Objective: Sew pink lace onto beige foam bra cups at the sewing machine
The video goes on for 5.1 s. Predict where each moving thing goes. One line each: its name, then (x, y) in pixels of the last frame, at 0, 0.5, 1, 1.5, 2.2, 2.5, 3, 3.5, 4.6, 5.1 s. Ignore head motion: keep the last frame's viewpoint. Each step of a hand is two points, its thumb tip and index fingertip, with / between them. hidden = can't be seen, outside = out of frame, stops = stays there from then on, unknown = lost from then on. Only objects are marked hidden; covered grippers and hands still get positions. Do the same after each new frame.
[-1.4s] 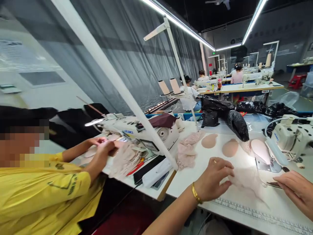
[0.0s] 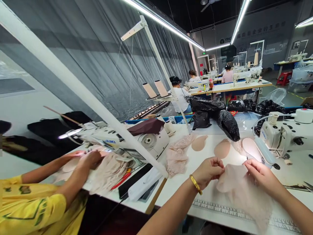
pink lace piece: (246, 194) (252, 202) (256, 209) (254, 171) (252, 176) (252, 167) (248, 163) (245, 162) (251, 158) (241, 167)
beige foam bra cup: (235, 175) (235, 177) (241, 192) (250, 163) (256, 165) hidden hidden hidden hidden (247, 169)
left hand: (225, 169)/(220, 167) (228, 187)/(226, 169) (226, 188)/(227, 164) (237, 168)/(235, 170) (251, 174)/(248, 177) (255, 174)/(252, 177) (255, 174)/(258, 175) (258, 175)/(257, 177) (257, 165)/(254, 162) (261, 202)/(261, 195)
right hand: (247, 162)/(244, 170) (249, 167)/(248, 170) (255, 187)/(251, 184) (268, 176)/(260, 169) (272, 177)/(260, 177) (275, 176)/(265, 178) (276, 175)/(266, 177) (275, 176)/(267, 178) (273, 170)/(268, 173) (255, 170)/(252, 162)

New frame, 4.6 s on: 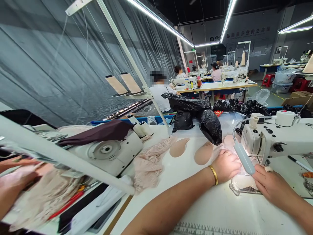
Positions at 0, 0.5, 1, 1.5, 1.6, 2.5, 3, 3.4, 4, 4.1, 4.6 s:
pink lace piece: (235, 163) (223, 177) (224, 196) (203, 187) (200, 189) (200, 189) (225, 208) (233, 210) (237, 209) (240, 209) (241, 213)
beige foam bra cup: hidden (228, 180) (225, 200) (203, 190) (200, 192) (201, 192) (226, 210) (230, 212) (237, 214) (242, 215) (241, 215)
foam bra cup with pink lace attached: (229, 142) (229, 142) (229, 142) (231, 144) (230, 146) (224, 153) (221, 158) stops
left hand: (240, 171)/(238, 167) (241, 222)/(242, 212) (221, 191)/(223, 186) (200, 189)/(202, 181) (198, 190)/(200, 183) (196, 189)/(201, 181) (217, 207)/(221, 191) (214, 179)/(225, 187) (229, 202)/(231, 187) (232, 206)/(233, 189) (229, 193)/(230, 190)
right hand: (257, 177)/(251, 180) (237, 181)/(235, 170) (242, 206)/(236, 192) (224, 166)/(223, 158) unknown

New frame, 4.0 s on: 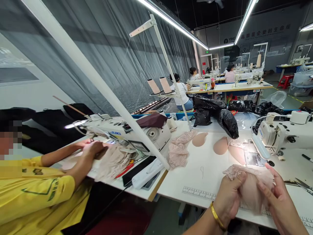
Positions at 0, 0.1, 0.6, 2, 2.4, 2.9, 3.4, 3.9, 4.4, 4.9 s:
pink lace piece: (250, 183) (253, 184) (254, 186) (257, 195) (259, 186) (258, 184) (259, 181) (258, 177) (258, 174) (260, 168)
beige foam bra cup: (250, 186) (254, 187) (254, 188) hidden (259, 174) (259, 174) (256, 170) (255, 163) hidden hidden
left hand: (246, 173)/(246, 168) (248, 175)/(248, 168) (245, 169)/(245, 170) (250, 190)/(248, 193) (252, 185)/(251, 185) (252, 181)/(249, 181) (249, 173)/(247, 175) (246, 166)/(246, 170) (244, 163)/(244, 167) (257, 165)/(257, 171)
right hand: (262, 179)/(265, 164) (265, 174)/(266, 162) (262, 178)/(265, 164) (264, 173)/(260, 178) (269, 169)/(258, 171) (269, 167)/(257, 163) (271, 167)/(260, 164) (267, 175)/(259, 177) (268, 175)/(260, 173) (272, 163)/(265, 161)

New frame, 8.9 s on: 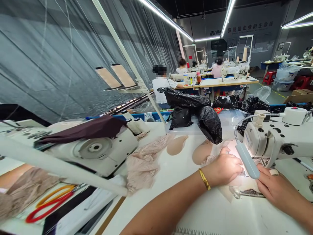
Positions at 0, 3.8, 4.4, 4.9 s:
pink lace piece: (230, 180) (154, 169) stops
pink lace piece: hidden (213, 207) (202, 197) (220, 228)
metal thread snips: hidden (261, 207) (272, 207) (282, 208)
left hand: (238, 170)/(237, 173) (195, 209)/(207, 183) (200, 208)/(193, 216) (216, 207)/(205, 203)
right hand: (259, 179)/(251, 180) (271, 222)/(268, 205) unknown

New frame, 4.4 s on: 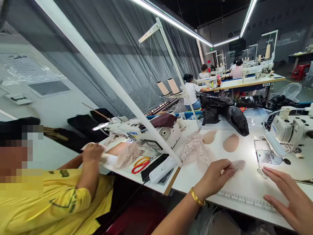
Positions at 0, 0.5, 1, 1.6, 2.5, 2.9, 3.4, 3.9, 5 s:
pink lace piece: (236, 166) (251, 185) (246, 191) (247, 190) (258, 159) (262, 169) (241, 157) (240, 157) (249, 149)
beige foam bra cup: (209, 137) (209, 137) (209, 137) (218, 138) (253, 153) (263, 161) hidden hidden hidden
metal thread snips: (294, 180) (303, 180) (303, 180) (303, 180) hidden hidden hidden hidden hidden
left hand: (235, 172)/(230, 176) (248, 168)/(237, 170) (239, 161)/(234, 160) (218, 140)/(219, 141) (244, 158)/(244, 158) (256, 172)/(254, 172) (260, 170)/(257, 171) (262, 170)/(260, 171) (263, 158)/(264, 158)

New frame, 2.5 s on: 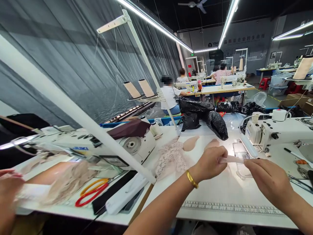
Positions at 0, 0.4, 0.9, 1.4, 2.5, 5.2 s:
pink lace piece: (237, 163) (241, 172) (222, 163) (222, 162) (229, 153) (251, 183)
beige foam bra cup: (232, 159) (241, 164) hidden hidden hidden (249, 180)
left hand: (224, 164)/(224, 163) (236, 176)/(234, 176) (239, 173)/(237, 174) (241, 173)/(240, 174) (242, 160)/(242, 160) (256, 199)/(258, 190)
right hand: (252, 167)/(242, 164) (249, 172)/(240, 175) (254, 172)/(246, 174) (255, 171)/(246, 170) (256, 164)/(254, 170) (266, 188)/(264, 170)

